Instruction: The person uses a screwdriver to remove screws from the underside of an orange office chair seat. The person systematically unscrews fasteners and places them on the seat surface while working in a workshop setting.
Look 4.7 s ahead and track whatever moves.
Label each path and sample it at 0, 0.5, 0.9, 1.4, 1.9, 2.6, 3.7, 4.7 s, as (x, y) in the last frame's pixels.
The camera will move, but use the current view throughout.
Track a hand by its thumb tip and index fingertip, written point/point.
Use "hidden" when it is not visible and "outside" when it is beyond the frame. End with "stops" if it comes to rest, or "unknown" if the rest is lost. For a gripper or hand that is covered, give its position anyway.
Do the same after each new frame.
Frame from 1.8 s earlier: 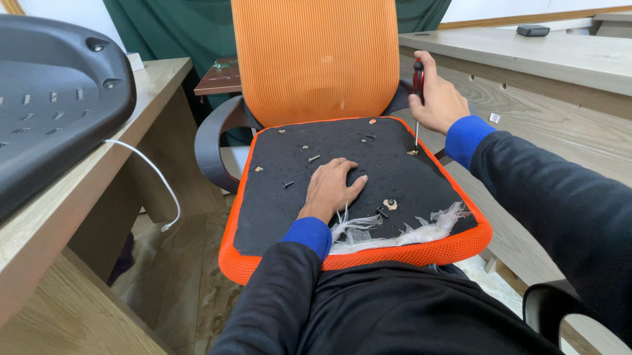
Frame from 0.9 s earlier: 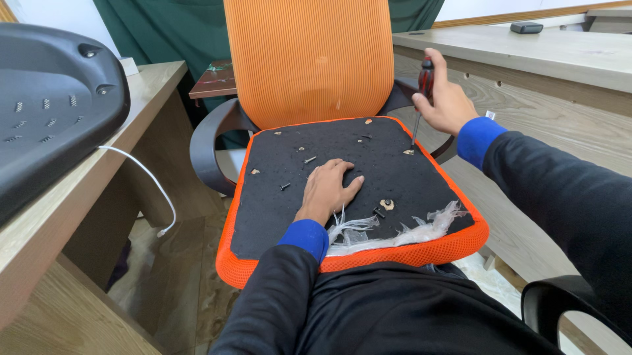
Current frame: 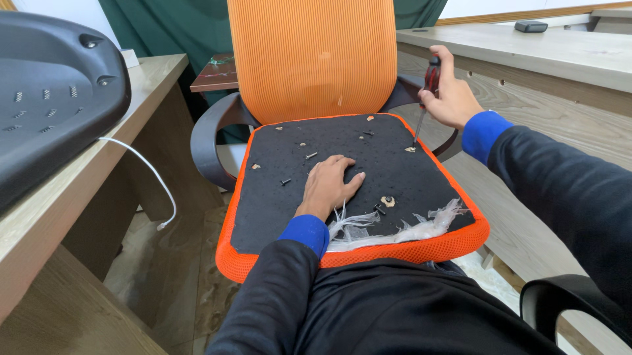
right hand: (420, 92)/(436, 45) (420, 93)/(436, 45) (416, 94)/(431, 46) (416, 103)/(434, 53) (414, 100)/(427, 51) (413, 102)/(428, 53) (412, 105)/(424, 54) (422, 100)/(440, 53)

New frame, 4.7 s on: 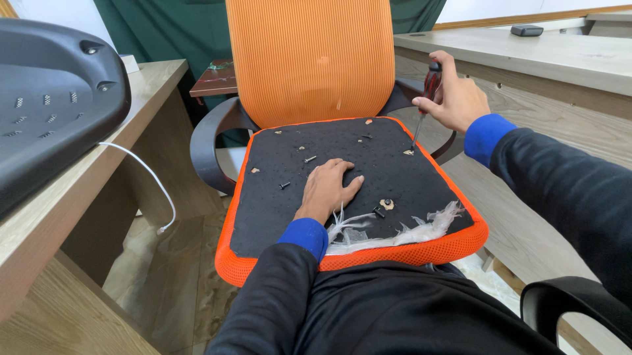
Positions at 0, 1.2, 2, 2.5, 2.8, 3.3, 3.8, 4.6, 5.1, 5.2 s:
red and black screwdriver: (428, 99) (421, 98) (409, 99) (413, 96) (418, 96) (417, 96) (418, 95) (429, 96) stops
left hand: (360, 179)/(349, 166) (361, 180)/(349, 166) (360, 180)/(349, 167) (360, 179)/(335, 161) (368, 180)/(350, 144) (361, 178)/(348, 163) stops
right hand: (420, 104)/(438, 58) (410, 97)/(425, 59) (401, 99)/(410, 64) (405, 95)/(414, 62) (411, 88)/(416, 54) (413, 85)/(417, 52) (415, 91)/(415, 56) (426, 87)/(432, 55) stops

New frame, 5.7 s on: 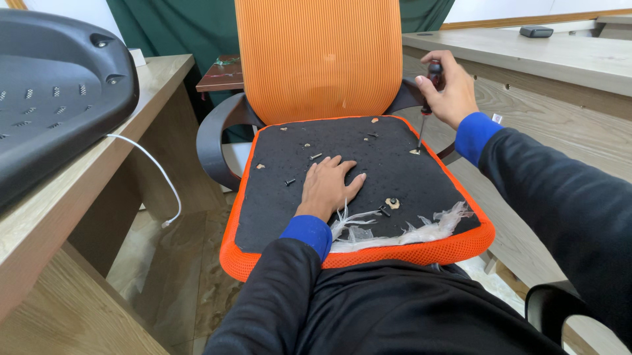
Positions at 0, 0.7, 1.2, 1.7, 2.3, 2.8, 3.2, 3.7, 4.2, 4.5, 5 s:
red and black screwdriver: (430, 98) (445, 98) (452, 100) (445, 98) (434, 96) (445, 98) (448, 101) (449, 103) (414, 119) (376, 166) (375, 169)
left hand: (363, 177)/(352, 162) (363, 177)/(352, 162) (363, 176)/(351, 163) (363, 177)/(351, 163) (363, 177)/(352, 162) (362, 177)/(351, 163) (362, 178)/(351, 164) (362, 177)/(349, 163) (358, 177)/(342, 158) (330, 157)/(328, 148) (310, 174)/(293, 154)
right hand: (421, 81)/(429, 62) (442, 78)/(450, 63) (443, 92)/(454, 63) (434, 92)/(447, 58) (423, 90)/(435, 58) (438, 97)/(451, 64) (443, 98)/(457, 61) (443, 94)/(464, 63) (403, 121)/(417, 116) (384, 167)/(380, 154) (388, 167)/(379, 158)

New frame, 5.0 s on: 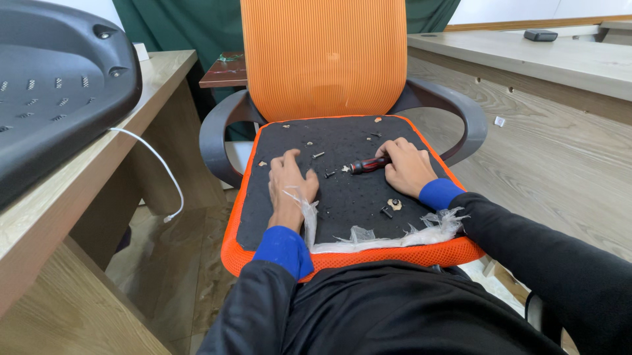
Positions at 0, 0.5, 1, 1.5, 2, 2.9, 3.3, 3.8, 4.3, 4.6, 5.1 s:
silver screw: (318, 155) (318, 155) (318, 155) (318, 155) (313, 155) (362, 133) (363, 137) (374, 138) (347, 144) (344, 148) (364, 139)
left hand: (312, 171)/(296, 151) (292, 181)/(282, 155) (294, 180)/(290, 168) (302, 180)/(298, 175) (301, 179)/(297, 176) (305, 173)/(290, 164) (306, 178)/(291, 167) stops
right hand: (390, 166)/(381, 156) (399, 165)/(393, 165) (394, 157)/(387, 154) (371, 139)/(377, 127) (316, 163)/(309, 150) (365, 133)/(356, 128) (362, 139)/(363, 133) (376, 136)/(373, 132) (352, 144)/(352, 138) (347, 152)/(349, 146) (365, 136)/(370, 136)

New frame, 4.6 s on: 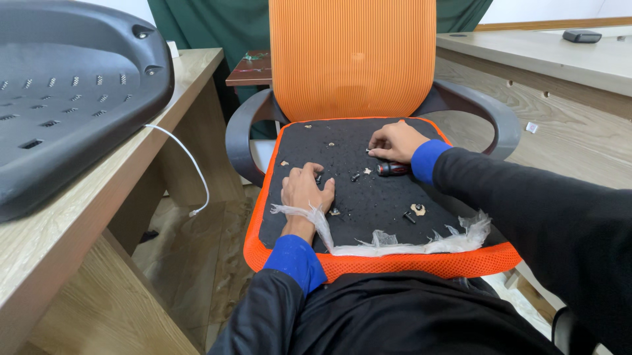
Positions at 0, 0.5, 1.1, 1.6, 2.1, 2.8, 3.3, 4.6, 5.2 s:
red and black screwdriver: (397, 169) (397, 169) (397, 169) (397, 169) (397, 169) (397, 169) (397, 169) (403, 161) (419, 86)
silver screw: (369, 151) (390, 142) (400, 135) (391, 136) stops
left hand: (331, 183)/(318, 170) (331, 183)/(318, 171) (330, 184)/(319, 172) (331, 184)/(321, 171) (331, 183)/(321, 171) (324, 167)/(302, 152) (298, 181)/(271, 167) (381, 180)/(362, 157) (373, 172)/(358, 153)
right hand: (372, 154)/(374, 148) (391, 138)/(396, 139) (403, 132)/(402, 126) (394, 136)/(390, 129) (392, 137)/(390, 130) (434, 138)/(444, 137) (434, 159)/(440, 145) (399, 169)/(399, 156) (420, 82)/(433, 44)

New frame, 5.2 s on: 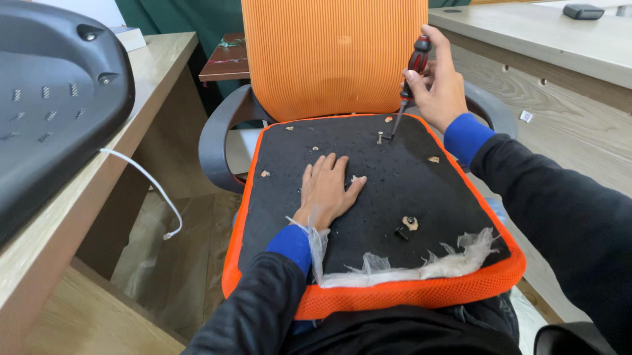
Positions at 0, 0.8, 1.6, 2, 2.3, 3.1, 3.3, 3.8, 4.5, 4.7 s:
red and black screwdriver: (411, 82) (401, 71) (392, 74) (390, 70) (384, 72) (394, 79) (394, 78) (386, 78) (387, 77) (387, 73)
left hand: (362, 180)/(343, 157) (404, 163)/(385, 132) (399, 152)/(377, 129) (398, 151)/(375, 129) (399, 152)/(376, 130) (383, 138)/(368, 120) (380, 127)/(376, 127) stops
right hand: (411, 75)/(427, 29) (403, 70)/(419, 31) (393, 70)/(408, 36) (389, 68)/(404, 32) (384, 73)/(394, 34) (394, 78)/(413, 44) (395, 77)/(411, 40) (382, 70)/(393, 47) (379, 80)/(393, 35) (384, 73)/(395, 30)

